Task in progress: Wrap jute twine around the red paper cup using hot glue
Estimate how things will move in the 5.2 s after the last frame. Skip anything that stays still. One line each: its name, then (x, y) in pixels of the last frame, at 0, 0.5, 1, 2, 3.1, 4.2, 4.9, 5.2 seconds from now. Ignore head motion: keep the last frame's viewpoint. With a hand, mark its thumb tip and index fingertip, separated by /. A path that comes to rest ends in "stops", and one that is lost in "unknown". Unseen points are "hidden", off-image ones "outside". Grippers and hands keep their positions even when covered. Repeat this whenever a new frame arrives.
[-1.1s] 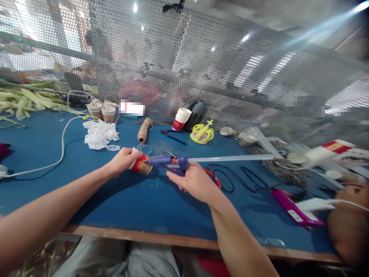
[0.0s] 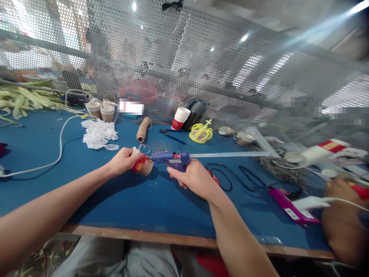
blue hot glue gun: (174, 159) (174, 159) (172, 163) (173, 157) (172, 163) (177, 157) (180, 142) (175, 144)
right hand: (168, 169)/(173, 177) (168, 169)/(173, 177) (167, 173)/(173, 182) (168, 166)/(172, 175) (168, 172)/(173, 180) (171, 166)/(175, 174) (176, 142)/(177, 149) (177, 141)/(178, 140)

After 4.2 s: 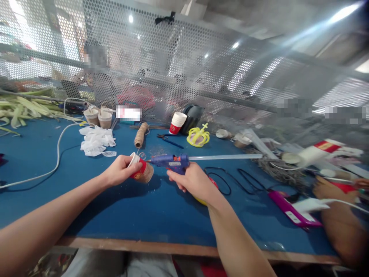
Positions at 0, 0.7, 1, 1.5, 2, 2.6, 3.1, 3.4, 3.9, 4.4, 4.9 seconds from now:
blue hot glue gun: (173, 162) (177, 147) (173, 149) (176, 151) stops
jute twine strand: (141, 155) (141, 155) (141, 155) (140, 154) (155, 152) (152, 152) (152, 154) (151, 154) (149, 154) stops
left hand: (143, 164)/(135, 174) (143, 161)/(137, 171) (143, 163)/(133, 173) (145, 170)/(140, 179) (145, 167)/(138, 177) (145, 162)/(140, 172) stops
right hand: (168, 171)/(173, 180) (173, 147)/(175, 154) (174, 145)/(175, 144) (141, 155)/(142, 156) (157, 147)/(155, 154) (153, 151)/(155, 153) (152, 152)/(154, 155) (151, 153)/(152, 156) (150, 155)/(151, 158) (148, 156)/(150, 159) (147, 157)/(149, 160)

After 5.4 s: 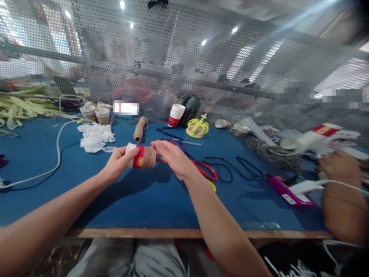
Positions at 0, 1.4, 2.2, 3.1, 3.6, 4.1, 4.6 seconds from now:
red paper cup wrapped in twine: (142, 157) (140, 153) (138, 152) (139, 161) (139, 162) (136, 161) (135, 161)
blue hot glue gun: (176, 142) (176, 142) (176, 142) (176, 143) (181, 135) (166, 158) (164, 162)
jute twine strand: (151, 145) hidden (146, 147) (137, 146) stops
left hand: (139, 148)/(142, 154) (142, 154)/(145, 149) (143, 151)/(144, 154) (142, 155)/(138, 162) (141, 154)/(138, 161) (138, 151)/(135, 158) (138, 152)/(138, 159)
right hand: (154, 142)/(150, 146) (143, 153)/(148, 145) (147, 147)/(149, 145) (174, 140)/(176, 140) (175, 142)/(176, 145) (162, 165)/(164, 169) (161, 168)/(160, 169)

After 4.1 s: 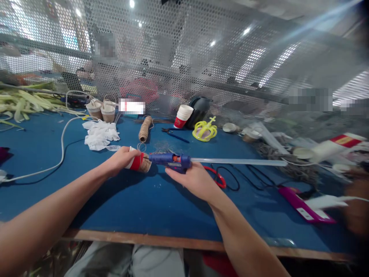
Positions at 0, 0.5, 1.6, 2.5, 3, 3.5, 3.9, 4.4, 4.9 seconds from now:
right hand: (168, 168)/(169, 173) (166, 172)/(166, 172) (168, 170)/(169, 175) (171, 165)/(172, 173) (170, 166)/(176, 177) (169, 169)/(171, 176) (169, 169)/(174, 175) (168, 173)/(172, 180) (170, 167)/(176, 175)

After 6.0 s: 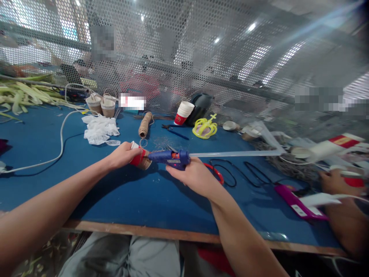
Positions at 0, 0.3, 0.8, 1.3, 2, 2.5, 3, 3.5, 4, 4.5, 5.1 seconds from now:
red paper cup wrapped in twine: (141, 158) (140, 158) (140, 158) (144, 157) (148, 159) (153, 159) (150, 167) stops
blue hot glue gun: (172, 158) (171, 161) (170, 161) (179, 153) (187, 133) (185, 145) stops
jute twine strand: (143, 142) (143, 142) (143, 142) (143, 142) (143, 142) (143, 142) (160, 148) stops
left hand: (145, 151)/(141, 158) (143, 152)/(144, 159) (144, 151)/(142, 160) (145, 152)/(138, 161) (149, 158)/(139, 165) (156, 165)/(148, 171) (152, 159)/(145, 168) (151, 161)/(145, 169) (151, 163)/(149, 172) (150, 166)/(142, 178) (150, 165)/(140, 177)
right hand: (169, 166)/(173, 175) (168, 169)/(169, 173) (168, 169)/(171, 174) (173, 161)/(180, 169) (182, 136)/(184, 144) (169, 133)/(166, 144) (161, 145)/(160, 147) (161, 144)/(161, 148) (158, 147)/(159, 151) (156, 150)/(157, 155) (159, 148)/(160, 153)

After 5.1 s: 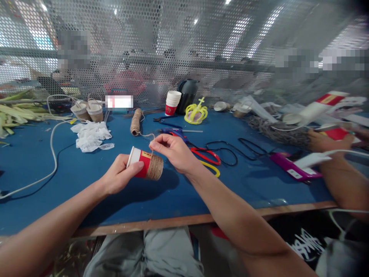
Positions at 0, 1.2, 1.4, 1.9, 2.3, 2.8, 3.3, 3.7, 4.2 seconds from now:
red paper cup wrapped in twine: (146, 165) (141, 160) (137, 154) (138, 150) (138, 152) (145, 167) (141, 160) (141, 161) (138, 157)
blue hot glue gun: (176, 134) (176, 134) (176, 134) (176, 134) (176, 134) (176, 134) (175, 134) (176, 124) (168, 146)
jute twine strand: (153, 144) (147, 142) (145, 140) (140, 135) (140, 140) (134, 146) (133, 143) stops
left hand: (143, 162)/(137, 175) (138, 148)/(141, 151) (133, 144)/(136, 146) (136, 145)/(142, 146) (142, 154)/(141, 149) (146, 155)/(143, 165) (141, 150)/(142, 160) (141, 150)/(142, 160) (135, 145)/(139, 154)
right hand: (150, 143)/(152, 147) (151, 138)/(148, 148) (146, 144)/(144, 142) (146, 154)/(147, 138) (147, 153)/(143, 143) (144, 151)/(136, 153) (179, 134)/(180, 134) (174, 134)/(175, 132) (164, 156)/(174, 162)

